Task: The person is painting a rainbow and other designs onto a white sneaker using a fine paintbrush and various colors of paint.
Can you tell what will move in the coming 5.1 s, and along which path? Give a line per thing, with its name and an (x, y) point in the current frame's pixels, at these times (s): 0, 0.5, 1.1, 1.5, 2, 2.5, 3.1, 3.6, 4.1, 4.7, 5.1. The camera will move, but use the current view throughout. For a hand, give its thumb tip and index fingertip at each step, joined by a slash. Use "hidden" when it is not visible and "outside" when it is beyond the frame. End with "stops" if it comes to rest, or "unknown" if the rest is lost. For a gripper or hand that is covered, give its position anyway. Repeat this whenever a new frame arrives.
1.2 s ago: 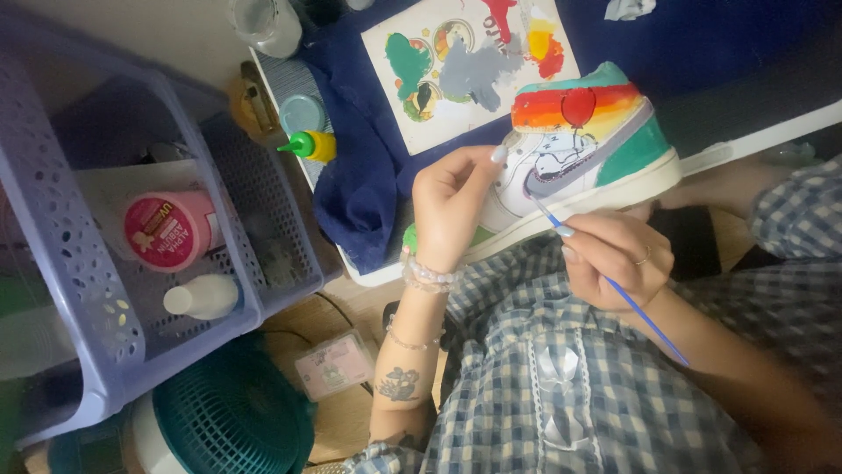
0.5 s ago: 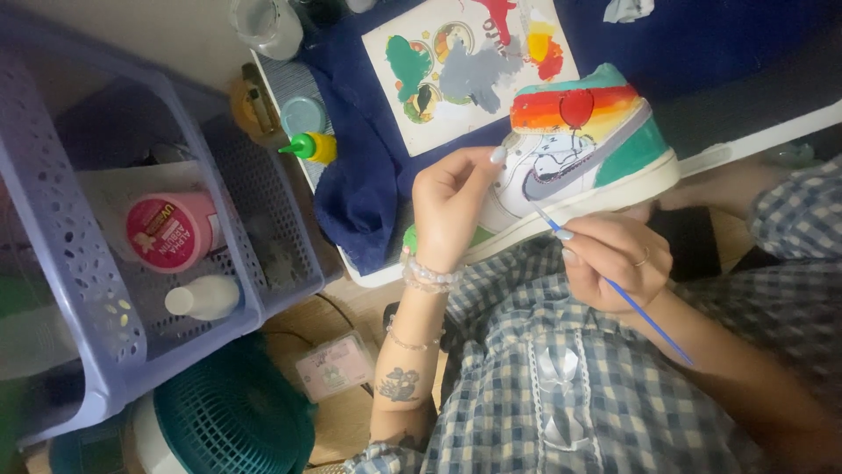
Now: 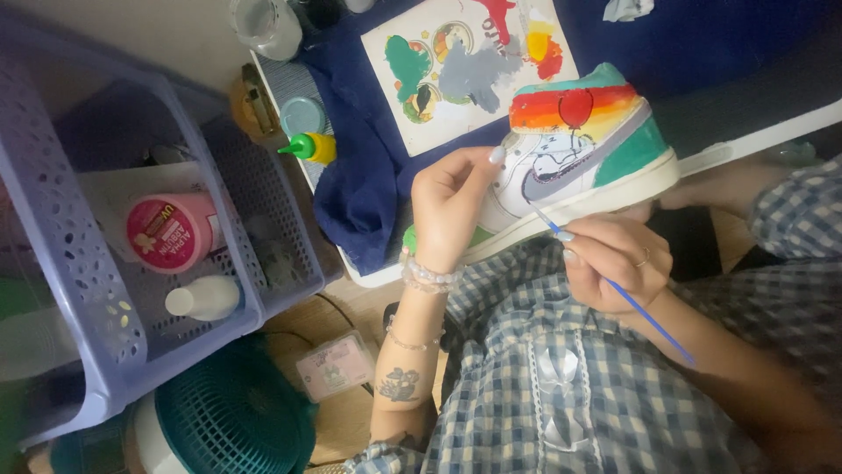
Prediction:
fine blue paintbrush: (612, 282) (615, 281) (620, 280) (619, 276) (625, 275) (637, 276) (636, 269) (644, 266) (701, 193) (678, 224) (671, 223)
right hand: (565, 247)/(566, 235) (569, 247)/(569, 234) (575, 245)/(575, 233) (571, 241)/(571, 231) (578, 242)/(577, 232) (590, 245)/(588, 234) (586, 232)/(584, 224) (593, 230)/(590, 224) (640, 190)/(657, 167) (610, 202)/(622, 196) (601, 198)/(614, 194)

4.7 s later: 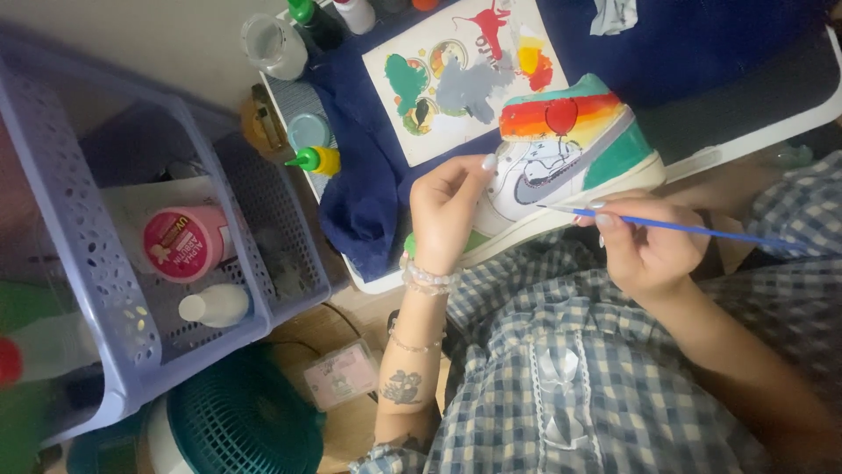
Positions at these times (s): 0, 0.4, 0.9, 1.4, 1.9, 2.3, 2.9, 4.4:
fine blue paintbrush: (668, 225) (661, 224) (663, 228) (667, 225) (673, 223) (682, 219) (696, 214) (661, 228)
right hand: (602, 205)/(613, 199) (592, 202)/(605, 197) (591, 202)/(608, 197) (597, 198)/(614, 193) (603, 195)/(613, 193) (615, 190)/(621, 189) (627, 186)/(639, 179) (592, 197)/(594, 201)

